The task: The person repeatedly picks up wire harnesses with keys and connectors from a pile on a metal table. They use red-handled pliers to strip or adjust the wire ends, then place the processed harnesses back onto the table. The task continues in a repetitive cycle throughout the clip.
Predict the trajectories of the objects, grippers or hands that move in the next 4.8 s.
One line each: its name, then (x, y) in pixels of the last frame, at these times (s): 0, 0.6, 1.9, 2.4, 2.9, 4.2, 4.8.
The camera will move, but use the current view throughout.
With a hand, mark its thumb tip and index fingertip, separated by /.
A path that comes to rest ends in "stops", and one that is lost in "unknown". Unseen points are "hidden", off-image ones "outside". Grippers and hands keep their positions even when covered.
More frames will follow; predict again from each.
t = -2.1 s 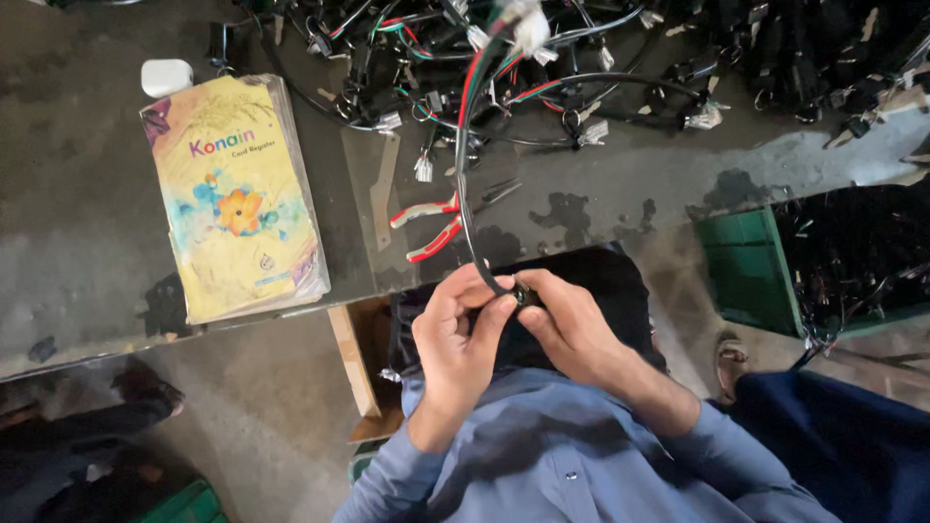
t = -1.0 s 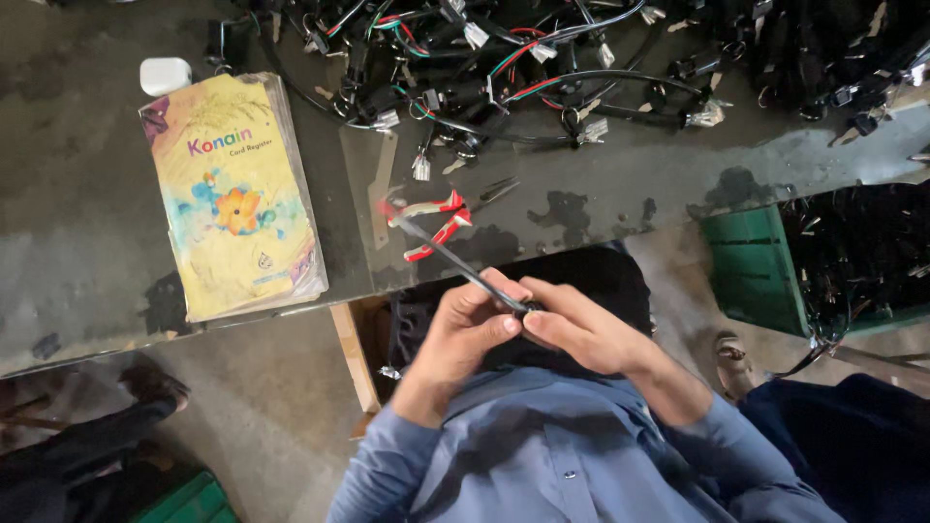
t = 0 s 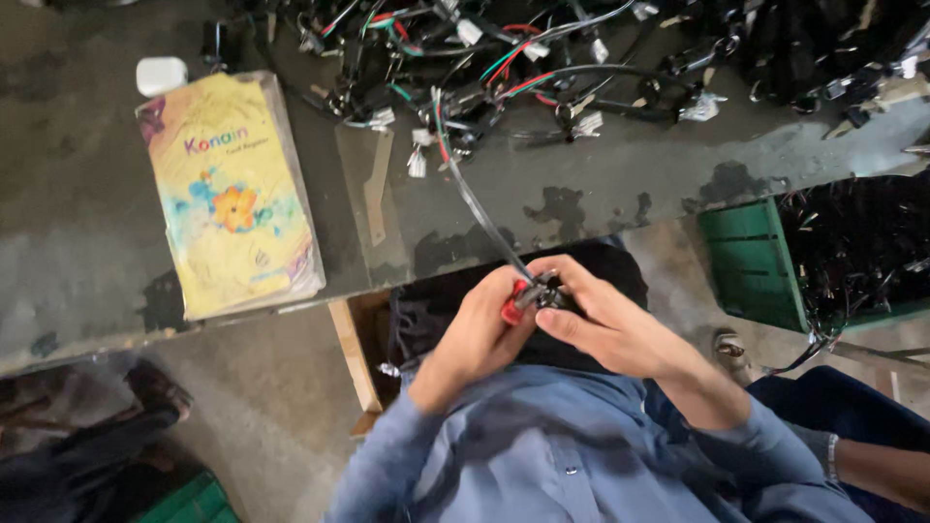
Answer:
red-handled pliers: (517, 302) (509, 300) (510, 317) (449, 181) stops
black key-switch wire harness: (491, 230) (504, 216) (485, 242) hidden hidden hidden hidden
black key-switch wire harness: (511, 135) (511, 135) (511, 135) (511, 135) (527, 179) (430, 249) (446, 237)
left hand: (537, 309)/(528, 297) (515, 314)/(501, 299) (516, 323)/(500, 313) (478, 164)/(470, 128) (493, 266)/(501, 270) (421, 265)/(452, 281) (499, 282)/(485, 249)
right hand: (546, 315)/(530, 280) (541, 293)/(538, 264) (525, 310)/(544, 295) (611, 219)/(646, 192) (582, 262)/(581, 225) (510, 307)/(499, 304) (517, 303)/(517, 274)

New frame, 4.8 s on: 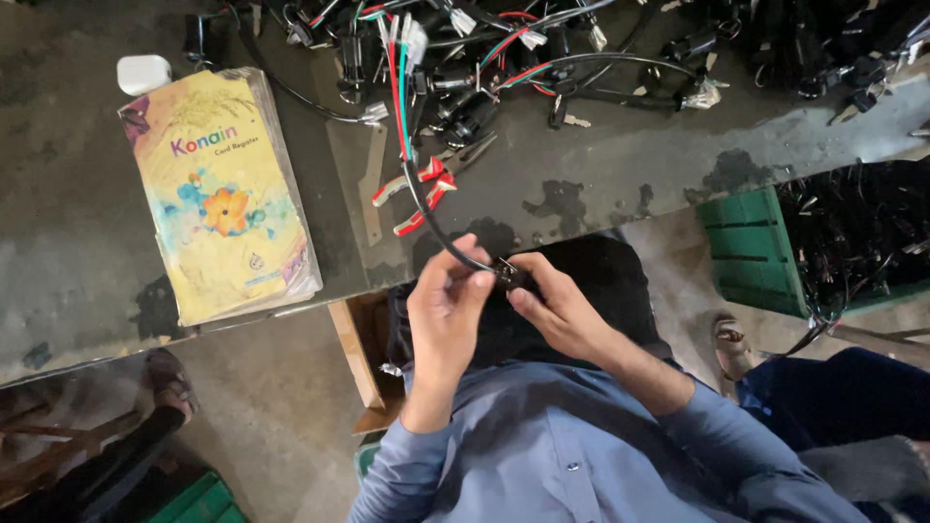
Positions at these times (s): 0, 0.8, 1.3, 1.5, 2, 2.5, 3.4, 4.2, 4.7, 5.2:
red-handled pliers: (434, 179) (434, 179) (434, 179) (434, 179) (487, 315) (504, 295) (502, 298) (507, 321) (498, 186) (498, 186)
black key-switch wire harness: (436, 232) (444, 257) (459, 268) (512, 190) (510, 203) (493, 211) (486, 214) (477, 241) hidden hidden
black key-switch wire harness: (587, 57) (587, 57) (587, 57) (587, 57) (587, 57) (587, 57) (587, 57) (587, 57) (587, 57) (646, 67)
left hand: (491, 276)/(475, 244) (512, 289)/(513, 276) (520, 315)/(523, 305) (493, 260)/(465, 214) (508, 333)/(498, 317) (515, 318)/(506, 297) (519, 308)/(502, 295) (524, 317)/(505, 304) (540, 105)/(533, 48) (541, 175)/(560, 160)
right hand: (510, 297)/(509, 267) (513, 303)/(519, 283) (527, 318)/(530, 319) (542, 292)/(536, 277) (536, 298)/(535, 265) (534, 298)/(524, 253) (526, 284)/(534, 261) (529, 310)/(535, 288) (581, 259)/(591, 242) (669, 305)/(671, 296)

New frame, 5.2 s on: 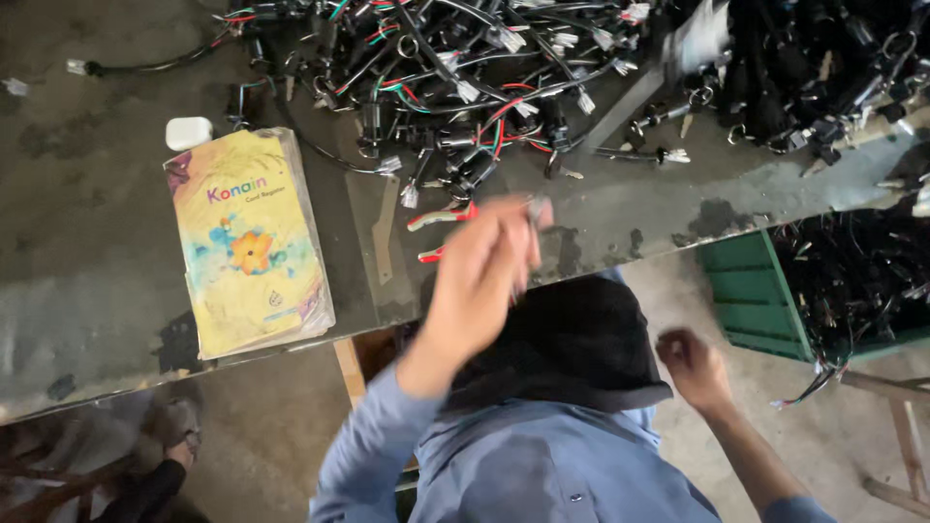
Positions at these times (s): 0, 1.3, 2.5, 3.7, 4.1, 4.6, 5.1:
black key-switch wire harness: (596, 142) (594, 335) (467, 300) (441, 268) (460, 261) (459, 280) (447, 289)
left hand: (521, 228)/(538, 216) (563, 354)/(560, 354) (478, 319)/(490, 318) (492, 315)/(478, 287) (499, 318)/(487, 294) (508, 327)/(505, 309) (503, 343)/(509, 323)
right hand: (660, 353)/(663, 344) (603, 317)/(582, 327) (506, 374)/(508, 352) (512, 332)/(507, 308) (515, 331)/(502, 308) (514, 338)/(516, 319) (514, 344)/(515, 332)

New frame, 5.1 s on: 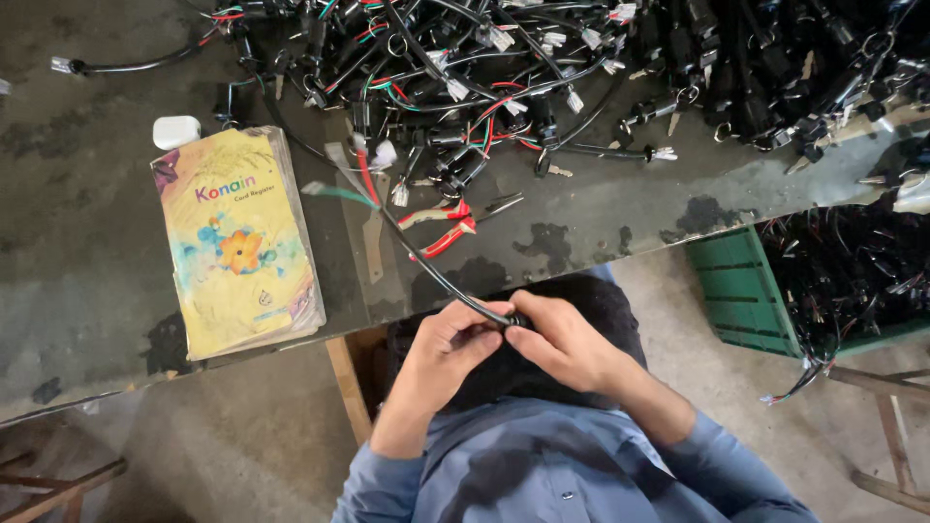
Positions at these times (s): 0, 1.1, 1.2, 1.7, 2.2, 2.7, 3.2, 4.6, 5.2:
red-handled pliers: (456, 219) (509, 320) (506, 321) (499, 339) (502, 337) (497, 346) (469, 211) stops
black key-switch wire harness: (443, 282) (475, 271) (474, 268) (478, 273) (473, 277) (466, 282) hidden hidden hidden
black key-switch wire harness: hidden hidden hidden hidden hidden hidden hidden (483, 275) (415, 292)
left hand: (500, 335)/(505, 315) (526, 334)/(515, 318) (523, 331)/(514, 319) (512, 352)/(498, 344) (521, 344)/(509, 330) (510, 354)/(496, 346) (465, 187)/(457, 137) (483, 290)/(502, 316) (408, 290)/(433, 296)
right hand: (511, 335)/(512, 324) (535, 334)/(521, 301) (530, 326)/(517, 293) (525, 322)/(522, 297) (521, 332)/(528, 306) (511, 338)/(523, 321) (594, 264)/(634, 231) (517, 358)/(492, 335) (496, 326)/(502, 303)

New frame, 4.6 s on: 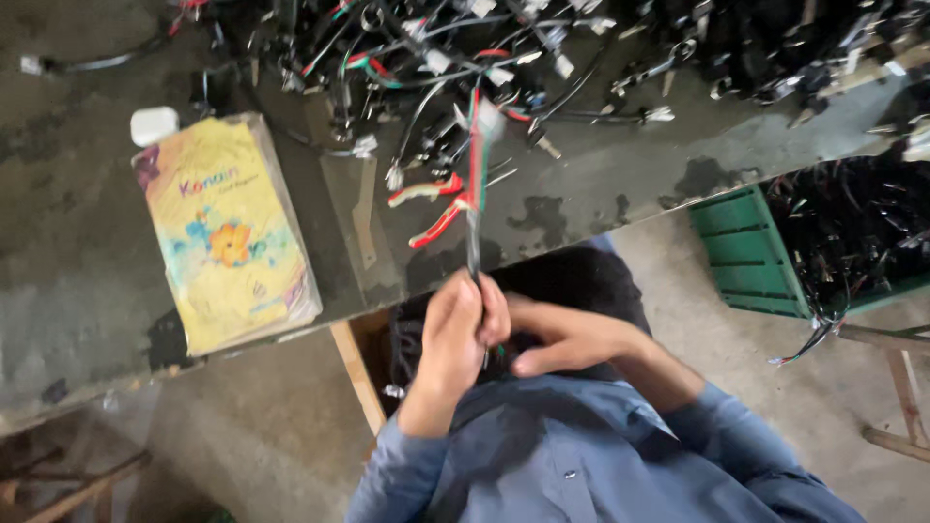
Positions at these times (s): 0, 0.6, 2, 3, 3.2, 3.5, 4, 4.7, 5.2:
red-handled pliers: (452, 198) (452, 198) (452, 198) (452, 198) (452, 198) (452, 198) (452, 198) (454, 226) (481, 361)
black key-switch wire harness: (474, 269) (406, 289) (421, 310) (450, 291) (455, 286) (472, 321) (459, 313) (531, 246) (486, 249)
left hand: (475, 284)/(496, 309) (397, 290)/(423, 293) (430, 309)/(449, 325) (497, 313)/(477, 288) (497, 318)/(475, 290) (503, 331)/(482, 299) (519, 348)/(521, 327) (484, 249)/(454, 204) (502, 366)/(488, 355)
right hand: (513, 352)/(487, 329) (492, 316)/(497, 292) (501, 365)/(487, 355) (504, 343)/(505, 327) (503, 344)/(502, 339) (507, 336)/(510, 321) (524, 346)/(533, 337) (543, 317)/(547, 292) (531, 327)/(526, 290)

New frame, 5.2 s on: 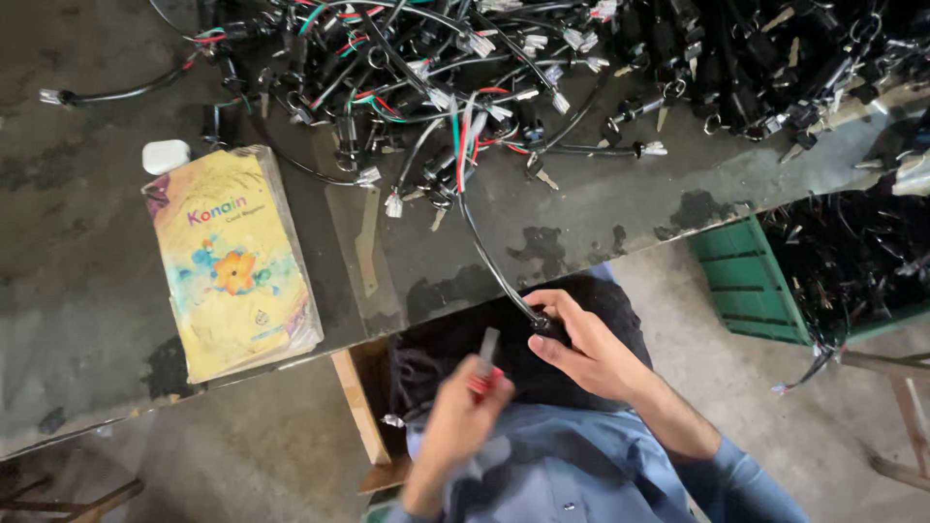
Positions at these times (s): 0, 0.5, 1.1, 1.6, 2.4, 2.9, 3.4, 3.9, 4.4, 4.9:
red-handled pliers: (484, 376) (504, 360) (491, 351) (498, 340) (493, 370) (450, 217) stops
black key-switch wire harness: (491, 266) (479, 285) (465, 272) (461, 281) (453, 317) hidden hidden hidden hidden hidden
black key-switch wire harness: hidden hidden hidden hidden hidden hidden (528, 331) (542, 321) (404, 340) (439, 286)
left hand: (504, 383)/(491, 372) (517, 373)/(508, 356) (507, 366)/(492, 345) (517, 353)/(500, 337) (512, 366)/(492, 355) (438, 132)/(432, 99) (501, 342)/(501, 333) (515, 358)/(518, 349) (390, 338)/(431, 348) (480, 344)/(463, 314)
right hand: (535, 344)/(530, 307) (528, 345)/(524, 315) (520, 332)/(524, 299) (524, 331)/(528, 301) (514, 354)/(515, 331) (515, 336)/(522, 312) (584, 269)/(560, 268) (557, 290)/(540, 296) (485, 374)/(489, 357) (498, 355)/(487, 336)

